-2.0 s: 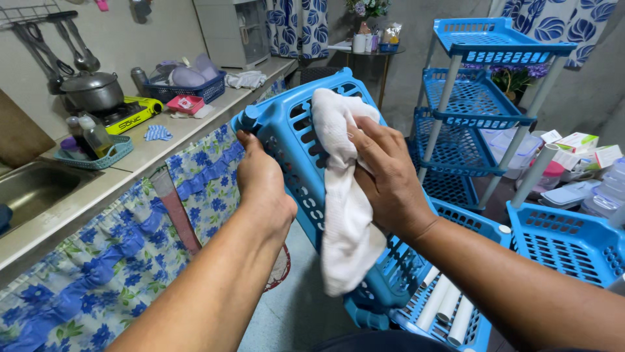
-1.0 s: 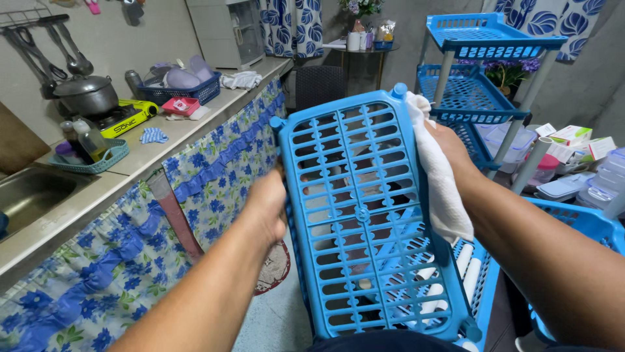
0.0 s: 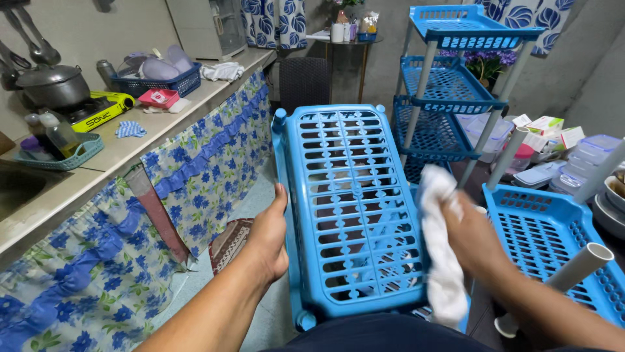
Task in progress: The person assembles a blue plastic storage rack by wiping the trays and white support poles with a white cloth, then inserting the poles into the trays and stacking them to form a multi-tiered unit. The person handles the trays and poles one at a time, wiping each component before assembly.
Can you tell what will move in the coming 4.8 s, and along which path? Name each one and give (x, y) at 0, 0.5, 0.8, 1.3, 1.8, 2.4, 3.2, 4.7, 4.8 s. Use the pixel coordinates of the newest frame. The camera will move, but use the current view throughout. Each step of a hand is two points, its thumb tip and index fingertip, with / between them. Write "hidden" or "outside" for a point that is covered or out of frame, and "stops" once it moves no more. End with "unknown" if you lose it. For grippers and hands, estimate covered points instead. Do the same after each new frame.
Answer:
blue plastic tray: (352, 210) (316, 173) (302, 144) (303, 148) (302, 156) (301, 164) (403, 138) outside outside
white cloth: (441, 244) (352, 217) (339, 201) (351, 224) (362, 224) (407, 234) (421, 244) stops
left hand: (281, 186)/(314, 194) (275, 151)/(306, 153) (280, 131)/(315, 139) (244, 157)/(276, 151) (245, 163)/(275, 156) (254, 165)/(260, 176) (350, 129)/(369, 145) outside/(603, 182) outside
right hand: (444, 203)/(444, 197) (360, 210)/(352, 197) (328, 211)/(319, 184) (369, 236)/(366, 200) (385, 238)/(370, 208) (410, 186)/(393, 156) (494, 164)/(472, 166) outside outside

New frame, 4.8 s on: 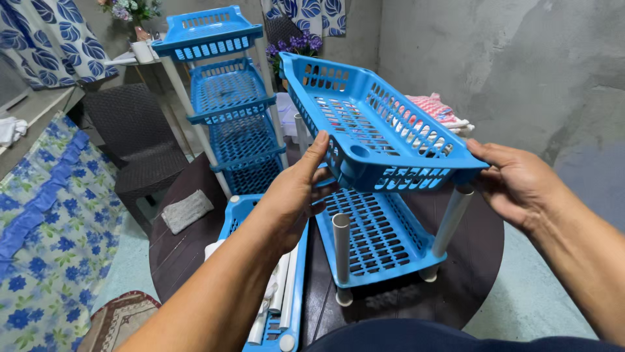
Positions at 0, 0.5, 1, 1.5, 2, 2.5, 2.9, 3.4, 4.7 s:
blue plastic tray: (373, 127) (366, 141) (370, 149) (367, 155) (365, 155) (355, 160) (359, 166) (392, 162) (362, 186)
left hand: (320, 139)/(340, 155) (327, 161)/(347, 172) (327, 166)/(336, 189) (319, 181)/(340, 188) (334, 196)/(347, 210) (338, 205)/(343, 213) (341, 225)/(357, 223) (302, 124)/(295, 131) (300, 100)/(293, 109)
right hand: (473, 142)/(461, 150) (469, 153)/(465, 161) (464, 154)/(461, 165) (455, 157)/(451, 168) (464, 162)/(448, 173) (459, 167)/(448, 186) (438, 187)/(458, 201) (469, 131)/(476, 140) (342, 81)/(348, 100)

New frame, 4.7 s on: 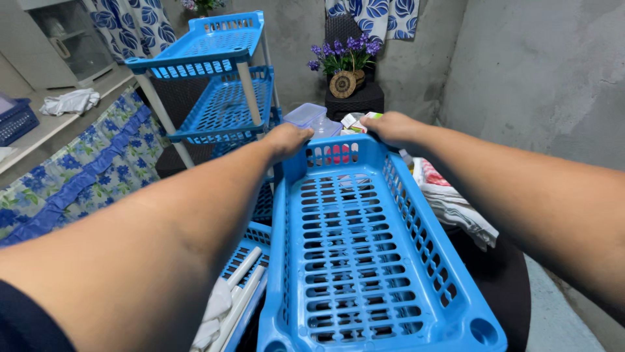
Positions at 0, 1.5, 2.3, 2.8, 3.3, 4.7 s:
blue plastic tray: (361, 249) (359, 227) (361, 260) (316, 279) (289, 308) (252, 319)
white cloth: (213, 315) (213, 315) (213, 315) (213, 315) (213, 315) (228, 275)
left hand: (312, 132)/(305, 139) (318, 136)/(303, 142) (329, 145)/(312, 126) (349, 318)/(335, 268) (351, 325)/(340, 272) (164, 310)/(188, 290)
right hand: (362, 121)/(369, 141) (353, 125)/(365, 136) (396, 285)/(398, 241) (388, 286)/(389, 238) (394, 270)/(412, 225) (177, 288)/(153, 296)

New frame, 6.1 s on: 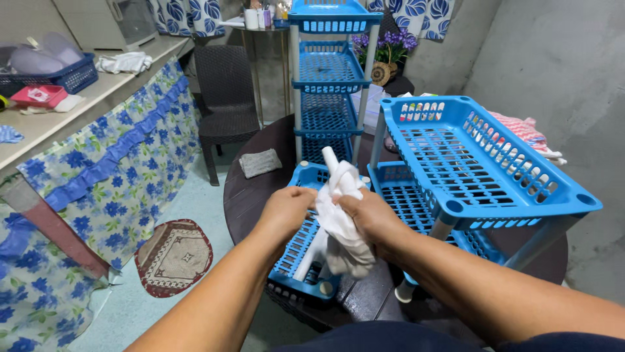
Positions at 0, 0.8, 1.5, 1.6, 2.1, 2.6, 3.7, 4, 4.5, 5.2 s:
white cloth: (344, 217) (338, 232) (333, 202) (330, 203) (310, 232) (325, 220) stops
white support pole: (333, 164) (363, 271) (342, 258) (335, 255) (251, 187) (393, 106) (482, 134) (483, 141) (487, 134) (481, 135)
left hand: (316, 192)/(319, 199) (318, 193)/(327, 197) (350, 255)/(343, 242) (335, 257)/(324, 241) (245, 219)/(241, 206) (348, 123)/(332, 94) (447, 213)/(448, 186) (446, 215)/(446, 188) (448, 217)/(443, 188) (445, 217)/(442, 191)
right hand: (334, 196)/(327, 202) (328, 207)/(324, 199) (336, 176)/(331, 171) (336, 174)/(328, 173) (320, 194)/(335, 173) (407, 158)/(408, 144) (458, 110)/(471, 136) (461, 103)/(473, 137) (450, 134)/(469, 162) (445, 129)/(461, 157)

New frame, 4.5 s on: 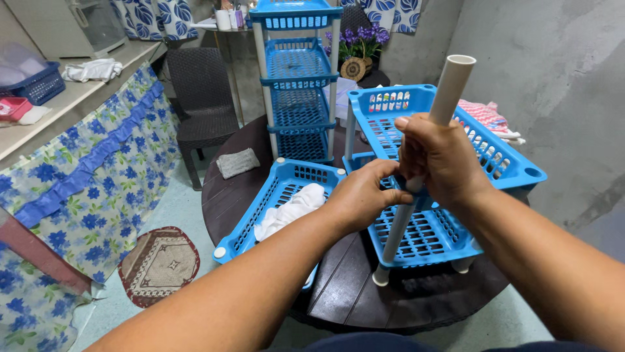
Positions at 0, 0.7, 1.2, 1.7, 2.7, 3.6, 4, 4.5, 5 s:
blue plastic tray: (435, 145) (434, 142) (421, 145) stops
white cloth: (290, 210) (290, 210) (292, 211) (284, 208) (270, 196) (236, 211) (240, 204) (266, 193) (236, 171)
white support pole: hidden hidden hidden hidden (301, 222) (270, 181) (258, 205) (265, 230) (255, 142)
left hand: (410, 201)/(405, 175) (408, 201)/(404, 178) (308, 252)/(288, 221) (291, 211)/(309, 190) (293, 250)/(307, 239) (273, 162)/(281, 169) (275, 160)/(279, 161) (284, 183)/(299, 178) (264, 124)/(267, 125)
right hand: (402, 124)/(421, 148) (397, 118)/(413, 143) (419, 204)/(433, 204) (316, 206)/(312, 203) (291, 196)/(302, 184) (283, 187)/(267, 190) (279, 181)/(278, 180) (295, 156)/(301, 157) (245, 201)/(259, 158)

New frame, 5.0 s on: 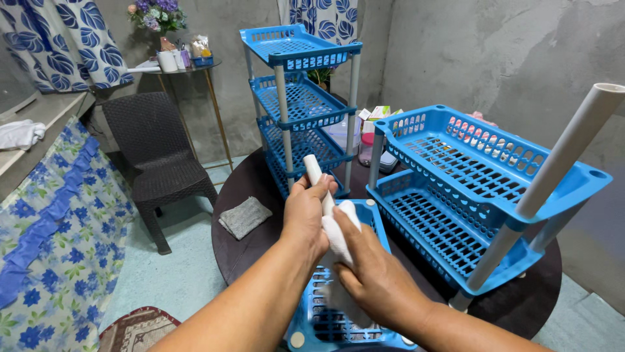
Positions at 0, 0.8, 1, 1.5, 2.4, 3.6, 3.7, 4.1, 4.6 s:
white cloth: (342, 240) (340, 294) (357, 266) (355, 270) (334, 280) (334, 258) stops
white support pole: (324, 196) (322, 207) (319, 213) (315, 213) (309, 204) (600, 204) outside outside outside
left hand: (323, 173)/(324, 173) (315, 159)/(315, 184) (319, 177)/(323, 197) (320, 182)/(323, 197) (317, 156)/(327, 158) (456, 178)/(449, 180) (489, 179)/(470, 173) (557, 206)/(527, 188) (557, 207)/(521, 198)
right hand: (341, 269)/(341, 214) (343, 275)/(324, 244) (350, 272)/(351, 246) (348, 276)/(347, 250) (340, 247)/(335, 235) (553, 186)/(570, 214) (591, 177)/(602, 205) outside outside

